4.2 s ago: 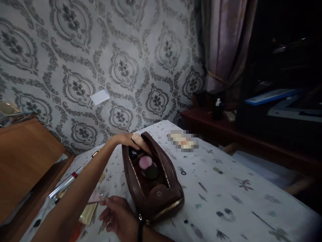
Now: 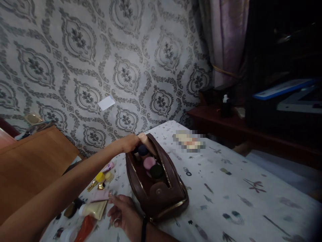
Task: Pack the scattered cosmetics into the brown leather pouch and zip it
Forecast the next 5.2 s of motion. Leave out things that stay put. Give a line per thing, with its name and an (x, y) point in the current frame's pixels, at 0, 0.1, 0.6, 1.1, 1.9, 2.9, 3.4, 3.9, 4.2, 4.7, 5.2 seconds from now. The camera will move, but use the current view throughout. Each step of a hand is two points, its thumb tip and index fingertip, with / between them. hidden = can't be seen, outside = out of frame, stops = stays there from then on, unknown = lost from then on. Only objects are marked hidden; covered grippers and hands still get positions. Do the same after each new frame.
pale pink tube with silver cap: (101, 196) (101, 196) (101, 196) (101, 196) (101, 196) (100, 196) (95, 189) (92, 194) (94, 193) (92, 195) (96, 193)
left hand: (134, 146)/(137, 149) (135, 146)/(137, 149) (122, 171)/(126, 173) (99, 193)/(102, 195) (91, 187)/(90, 186) (103, 199)/(106, 193) (99, 186)/(100, 179) (93, 186)/(93, 174) (97, 184)/(95, 173) (97, 183)/(98, 174) (86, 191)/(90, 189)
right hand: (111, 192)/(109, 203) (111, 193)/(109, 203) (110, 196)/(111, 203) (109, 197)/(109, 201) (107, 197)/(109, 201) (110, 195)/(110, 202) (109, 196)/(111, 197) (107, 202)/(114, 195) (109, 202)/(116, 194) (105, 203)/(112, 202) (102, 205)/(107, 207)

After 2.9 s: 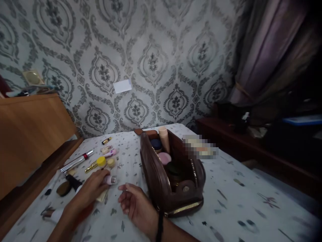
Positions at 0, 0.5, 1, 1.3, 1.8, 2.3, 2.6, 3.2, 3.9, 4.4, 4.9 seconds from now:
pale pink tube with silver cap: (107, 180) (112, 173) (110, 177) (113, 175) (114, 177) (120, 175) stops
black tube with silver cap: (73, 182) (73, 182) (73, 182) (73, 182) (73, 182) (75, 182) (77, 183) (107, 176) (112, 184) (118, 195) (116, 208)
left hand: (107, 184)/(110, 178) (112, 171)/(110, 163) (106, 169)/(104, 156) (108, 168)/(102, 156) (105, 167)/(103, 158) (88, 172)/(92, 171) (76, 182)/(78, 181) (98, 170)/(96, 162) (101, 194)/(100, 182) (104, 206)/(111, 193) (105, 182)/(107, 185)
right hand: (126, 183)/(120, 189) (125, 184)/(120, 184) (120, 189)/(123, 183) (119, 189)/(124, 182) (117, 189)/(121, 189) (116, 191)/(116, 193) (116, 192)/(115, 196) (118, 186)/(117, 189) (125, 180)/(126, 182) (120, 185)/(117, 187) (110, 197)/(109, 205)

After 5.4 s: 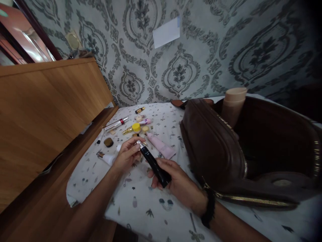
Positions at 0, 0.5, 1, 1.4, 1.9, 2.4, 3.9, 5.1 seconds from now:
black tube with silver cap: (153, 165) (152, 161) (148, 155) (150, 148) (241, 84) outside (271, 112) (265, 111)
left hand: (141, 144)/(144, 141) (139, 142)/(141, 141) (130, 138)/(132, 135) (129, 128)/(131, 124) (187, 61)/(181, 60) (286, 83)/(291, 83) (263, 109)/(267, 105) (114, 126)/(111, 123)
right hand: (156, 159)/(151, 166) (152, 164)/(149, 155) (166, 149)/(156, 154) (168, 147)/(159, 156) (175, 147)/(158, 157) (170, 145)/(157, 157) (172, 144)/(158, 157) (167, 147)/(158, 154)

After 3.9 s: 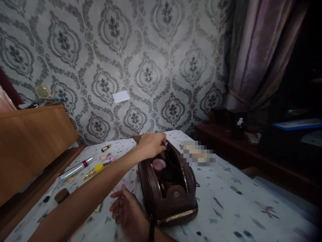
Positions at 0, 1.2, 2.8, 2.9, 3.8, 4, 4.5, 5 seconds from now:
slim beige tube with silver cap: (70, 179) hidden hidden hidden (66, 179) (85, 181) (106, 181) (103, 186)
left hand: (163, 147)/(164, 145) (72, 170)/(70, 167) unknown
right hand: (122, 180)/(112, 197) (117, 184)/(111, 194) (113, 187)/(110, 194) (113, 186)/(110, 193) (110, 191)/(108, 196) (105, 196)/(104, 199) (113, 188)/(111, 193) (109, 195)/(111, 200)

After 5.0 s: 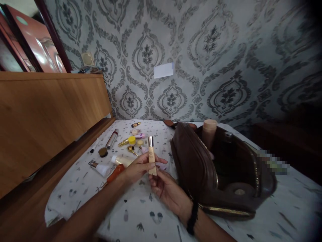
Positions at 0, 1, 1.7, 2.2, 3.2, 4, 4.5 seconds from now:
slim beige tube with silver cap: (152, 157) (145, 158) (145, 159) (156, 142) (243, 147) (234, 156) (236, 151)
left hand: (157, 163)/(158, 160) (140, 145)/(142, 146) (136, 142)/(137, 138) (147, 129)/(142, 127) (242, 134)/(235, 133) (234, 147)/(231, 144) (233, 147)/(233, 143)

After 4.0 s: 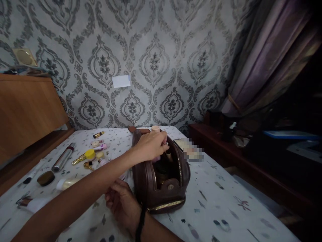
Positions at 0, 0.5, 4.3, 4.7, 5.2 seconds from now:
slim beige tube with silver cap: (169, 155) (170, 150) (164, 149) stops
small yellow jar: (90, 155) (90, 155) (90, 155) (88, 153) (70, 163)
left hand: (167, 147)/(165, 145) (166, 148)/(165, 144) (94, 180)/(99, 176) (88, 158)/(92, 150) (73, 164)/(73, 160)
right hand: (107, 184)/(108, 182) (107, 183)/(109, 183) (108, 179)/(116, 169) (109, 179)/(116, 170) (107, 180)/(114, 171)

